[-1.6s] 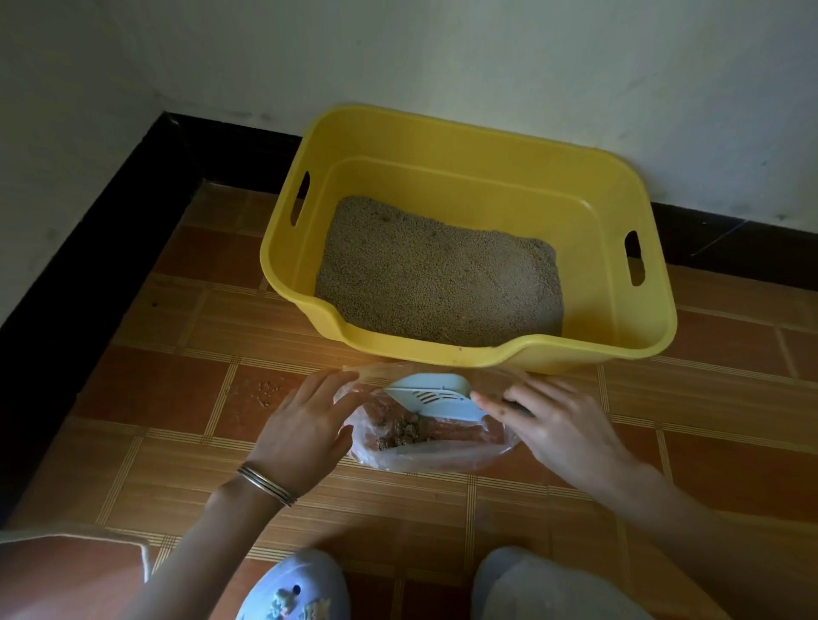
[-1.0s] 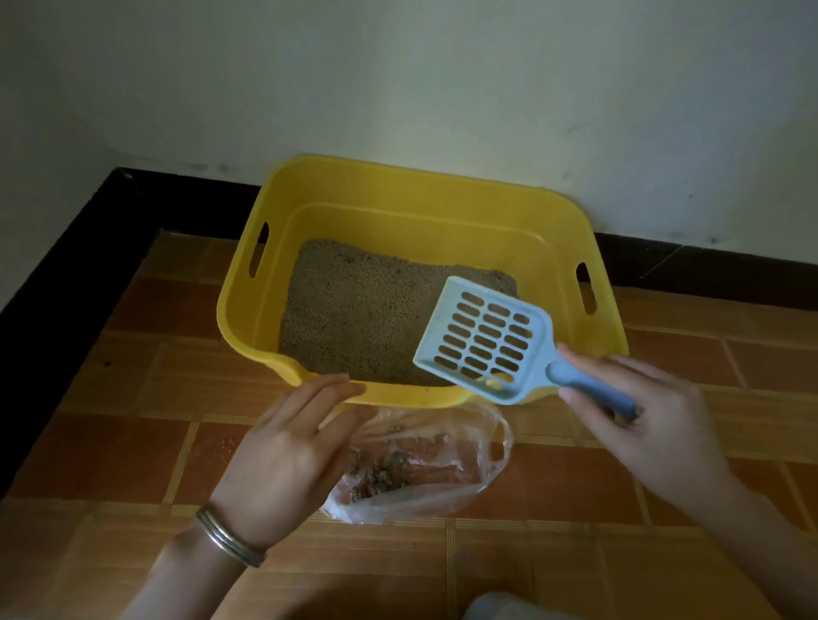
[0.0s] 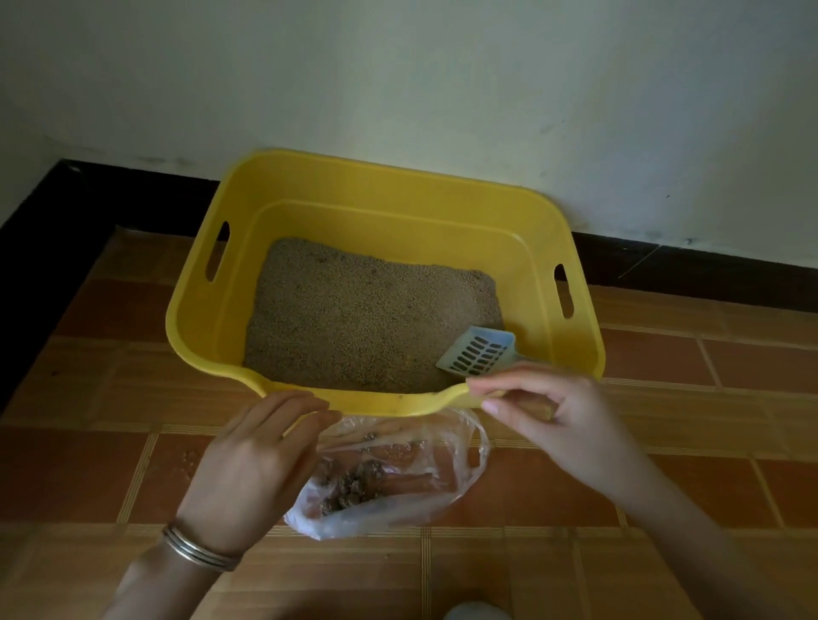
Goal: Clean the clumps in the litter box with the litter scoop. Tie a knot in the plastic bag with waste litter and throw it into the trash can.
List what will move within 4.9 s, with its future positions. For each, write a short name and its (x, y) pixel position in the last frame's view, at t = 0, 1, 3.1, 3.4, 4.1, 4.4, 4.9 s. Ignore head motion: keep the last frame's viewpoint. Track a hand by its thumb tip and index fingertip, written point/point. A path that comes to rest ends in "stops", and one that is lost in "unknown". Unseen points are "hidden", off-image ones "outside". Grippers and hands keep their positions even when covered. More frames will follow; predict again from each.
clear plastic waste bag: (387, 476) (373, 482) (370, 457) (372, 450) (373, 452) (374, 465) (382, 481)
left hand: (305, 438)/(329, 418) (284, 476)/(299, 464) (262, 470)/(257, 441) (267, 526)/(257, 494) (270, 412)/(284, 406) (309, 413)/(327, 390) (344, 425)/(355, 406)
right hand: (483, 409)/(465, 383) (444, 465)/(443, 455) (457, 386)/(466, 382) (439, 396)/(450, 387) (439, 382)/(431, 394) (394, 400)/(374, 362) (371, 419)/(392, 409)

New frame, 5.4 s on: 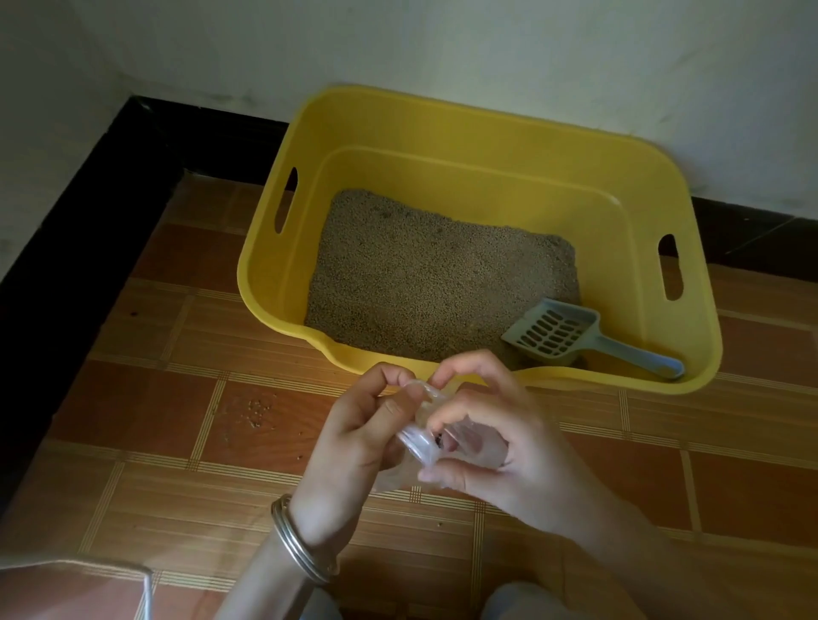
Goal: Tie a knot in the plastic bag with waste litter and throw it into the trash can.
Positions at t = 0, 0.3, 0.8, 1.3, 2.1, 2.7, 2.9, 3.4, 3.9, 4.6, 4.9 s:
clear plastic waste bag: (447, 447) (447, 460) (455, 475) (438, 462) (422, 445) (417, 436) (426, 431) (428, 432) (423, 423) (495, 424) (726, 355)
left hand: (426, 390)/(421, 397) (420, 391)/(416, 401) (458, 440)/(440, 427) (421, 388)/(426, 382) (381, 417)/(364, 420) (335, 400)/(328, 373) (412, 389)/(409, 358) (455, 412)/(448, 380) (438, 435)/(418, 359) (400, 381)/(389, 328) (492, 309)/(446, 218)
right hand: (417, 460)/(429, 427) (429, 442)/(428, 430) (464, 407)/(460, 415) (454, 407)/(474, 419) (520, 441)/(517, 440) (563, 430)/(550, 429) (494, 409)/(500, 406) (448, 406)/(465, 385) (466, 396)/(467, 385) (535, 368)/(534, 365) outside/(789, 292)

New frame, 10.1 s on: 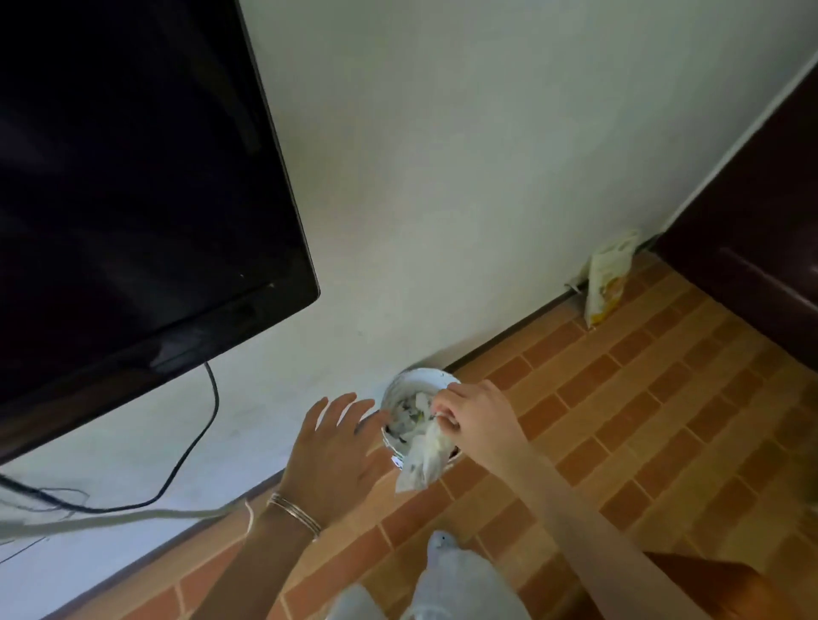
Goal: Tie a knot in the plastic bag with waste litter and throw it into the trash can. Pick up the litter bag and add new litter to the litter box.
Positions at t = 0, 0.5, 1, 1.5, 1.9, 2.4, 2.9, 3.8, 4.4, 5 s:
clear plastic waste bag: (424, 456) (429, 384) (439, 386) hidden hidden hidden hidden hidden hidden hidden
left hand: (389, 438)/(377, 428) (402, 402)/(388, 389) (424, 378)/(413, 362) (493, 382)/(482, 364) (634, 365)/(617, 346) (736, 329)/(712, 314) (749, 243)/(738, 233) outside/(798, 203) (801, 186)/(776, 187) (745, 175)/(719, 181)
right hand: (446, 426)/(443, 421) (440, 368)/(435, 356) (481, 376)/(485, 337) (547, 392)/(558, 352) (666, 384)/(674, 342) (771, 344)/(780, 310) (784, 262)/(787, 239) outside outside/(817, 174) (762, 172)/(747, 158)

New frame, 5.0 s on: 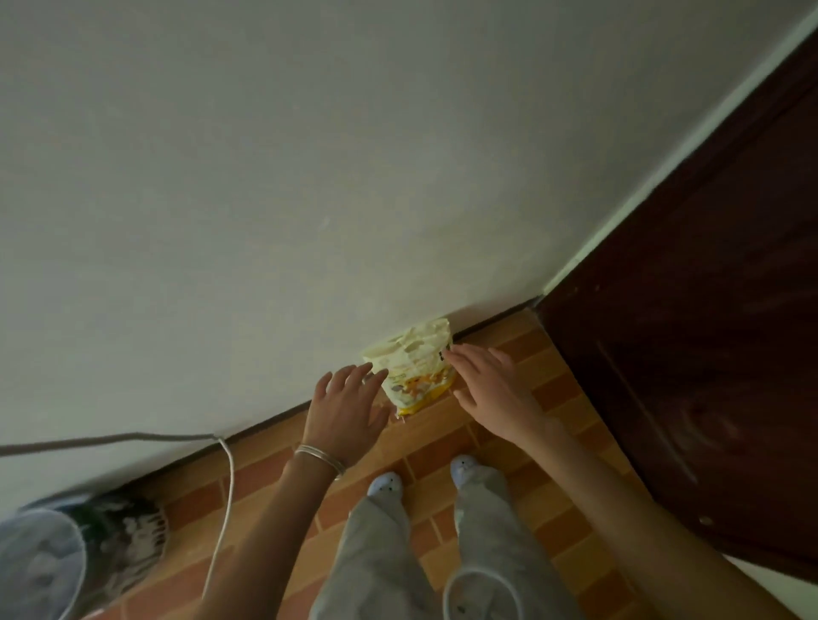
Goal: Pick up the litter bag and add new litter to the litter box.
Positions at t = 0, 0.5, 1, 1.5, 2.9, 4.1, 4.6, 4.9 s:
yellow cat litter bag: (414, 367) (414, 367) (414, 367) (416, 370) (428, 389) (248, 592) outside outside
left hand: (387, 404)/(379, 383) (420, 372)/(406, 361) (397, 372)/(386, 350) (395, 382)/(390, 366) (420, 416)/(406, 392) outside outside outside
right hand: (455, 385)/(443, 346) (458, 355)/(441, 330) (427, 347)/(418, 330) (434, 360)/(435, 356) (437, 380)/(431, 373) outside outside outside

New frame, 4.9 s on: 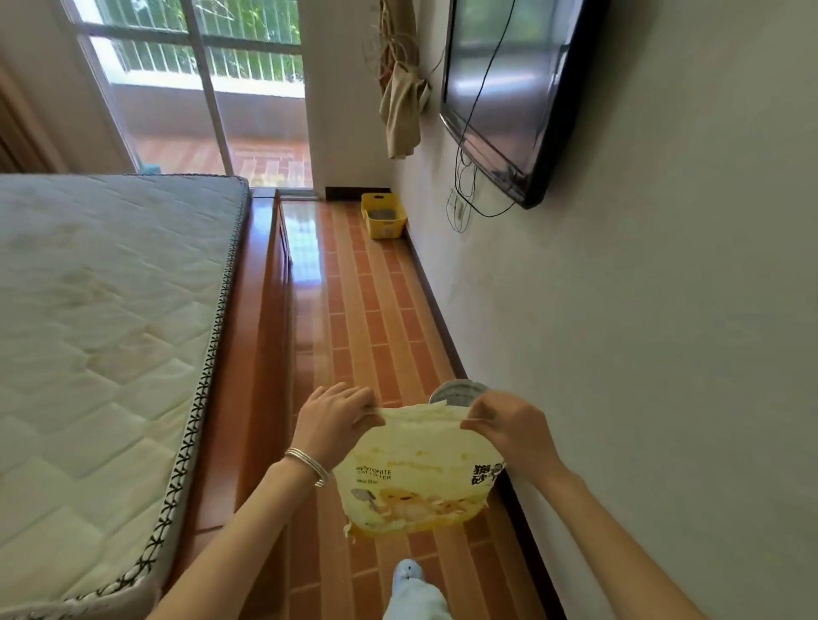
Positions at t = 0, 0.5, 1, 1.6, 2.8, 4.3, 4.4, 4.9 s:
yellow cat litter bag: (418, 469) (409, 316) (362, 247) (340, 199) (325, 126) (321, 93) stops
left hand: (381, 430)/(365, 418) (372, 292)/(360, 287) (337, 218)/(326, 224) (321, 187)/(311, 183) (310, 115)/(305, 112) (312, 89)/(310, 93) (311, 91)/(309, 92) (317, 92)/(316, 89)
right hand: (458, 423)/(474, 419) (429, 282)/(440, 276) (377, 225)/(385, 220) (356, 180)/(363, 179) (335, 108)/(340, 108) (331, 81)/(336, 87) stops

